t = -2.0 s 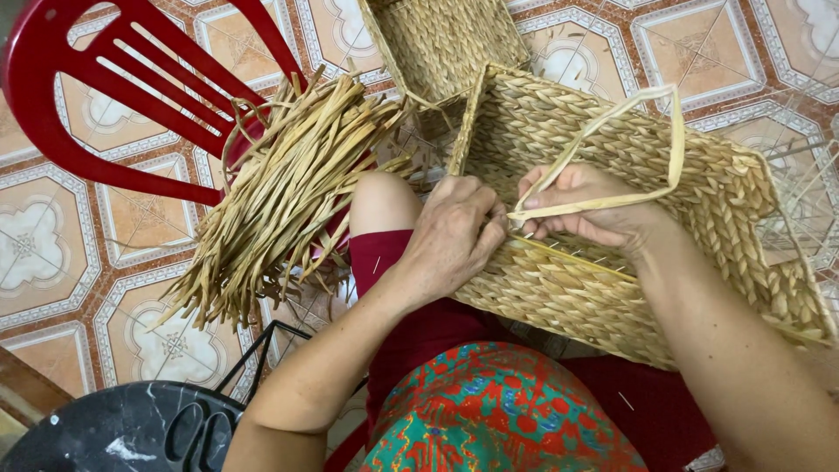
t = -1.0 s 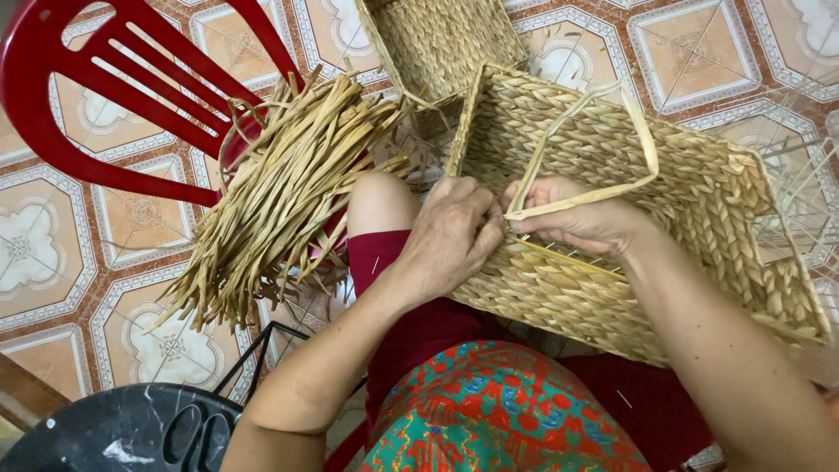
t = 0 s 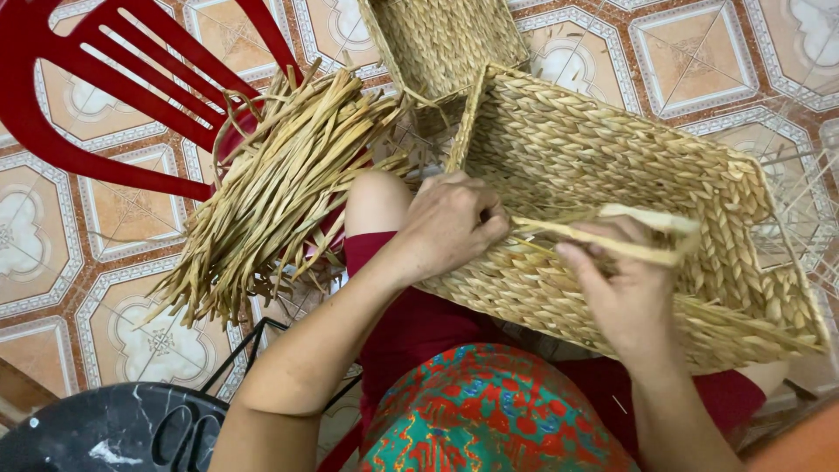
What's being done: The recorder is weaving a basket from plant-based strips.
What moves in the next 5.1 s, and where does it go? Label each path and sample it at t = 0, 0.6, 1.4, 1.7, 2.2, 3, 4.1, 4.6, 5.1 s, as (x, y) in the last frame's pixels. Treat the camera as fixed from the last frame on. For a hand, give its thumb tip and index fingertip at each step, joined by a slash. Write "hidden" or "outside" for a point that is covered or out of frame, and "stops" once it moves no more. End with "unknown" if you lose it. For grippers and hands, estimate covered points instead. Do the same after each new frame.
pale dried weaving strip: (679, 228) (642, 219) (511, 217) (518, 159) (519, 171) (634, 132) (663, 90) (641, 78) (629, 102)
right hand: (563, 244)/(565, 233) (571, 231)/(560, 223) (527, 238)/(516, 239) (522, 216)/(512, 192) (522, 171)/(512, 166) (556, 174)/(547, 177) (522, 198)/(515, 202) (517, 230)/(507, 210) (518, 232)/(506, 219)

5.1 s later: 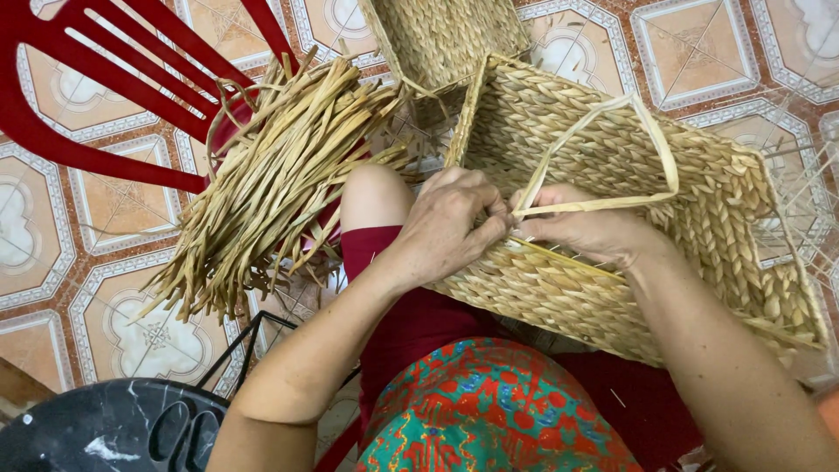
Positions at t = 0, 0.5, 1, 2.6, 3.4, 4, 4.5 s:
pale dried weaving strip: (634, 102) (671, 147) (514, 315) (656, 95) (696, 60) (665, 70) (669, 23)
large rectangular woven basket: (619, 226) (619, 230) (615, 230) (613, 226) (601, 248) (604, 232) (617, 233)
left hand: (502, 222)/(493, 220) (499, 219)/(490, 225) (499, 220)/(488, 225) (512, 254)/(514, 226) (540, 216)/(536, 214) (508, 230)/(496, 225) (509, 217)/(502, 210)
right hand: (519, 231)/(507, 218) (574, 257)/(569, 255) (535, 353)/(535, 340) outside/(834, 17) outside outside (561, 129)/(553, 146)

